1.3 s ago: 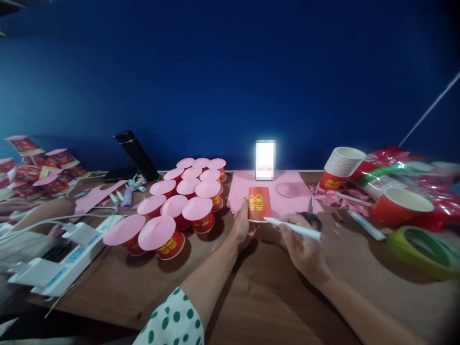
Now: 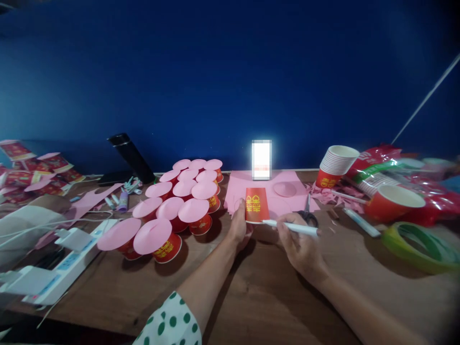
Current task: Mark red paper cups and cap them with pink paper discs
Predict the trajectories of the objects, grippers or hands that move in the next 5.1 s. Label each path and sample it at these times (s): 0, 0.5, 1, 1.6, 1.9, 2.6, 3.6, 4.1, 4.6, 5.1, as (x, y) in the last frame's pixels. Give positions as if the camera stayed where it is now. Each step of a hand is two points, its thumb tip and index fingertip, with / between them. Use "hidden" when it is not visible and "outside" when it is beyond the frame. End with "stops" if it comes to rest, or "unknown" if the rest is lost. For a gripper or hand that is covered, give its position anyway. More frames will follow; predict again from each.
left hand: (244, 198)/(256, 198) (245, 198)/(256, 198) (245, 198)/(255, 198) (246, 198)/(257, 198) (244, 198)/(257, 201) (242, 198)/(260, 202) (252, 202)/(261, 203) stops

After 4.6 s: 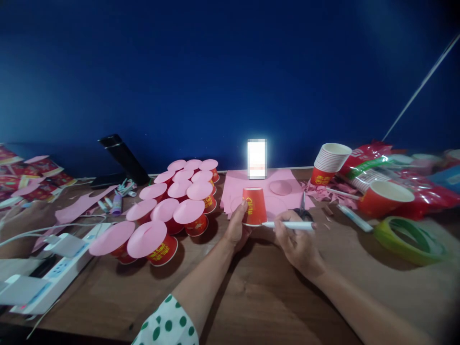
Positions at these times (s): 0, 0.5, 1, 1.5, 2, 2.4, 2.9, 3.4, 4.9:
left hand: (247, 202)/(253, 200) (249, 202)/(255, 201) (249, 201)/(257, 201) (246, 201)/(255, 201) (248, 202)/(255, 201) (245, 200)/(256, 201) (253, 204)/(257, 200) (253, 204)/(258, 203) (256, 207)/(258, 205)

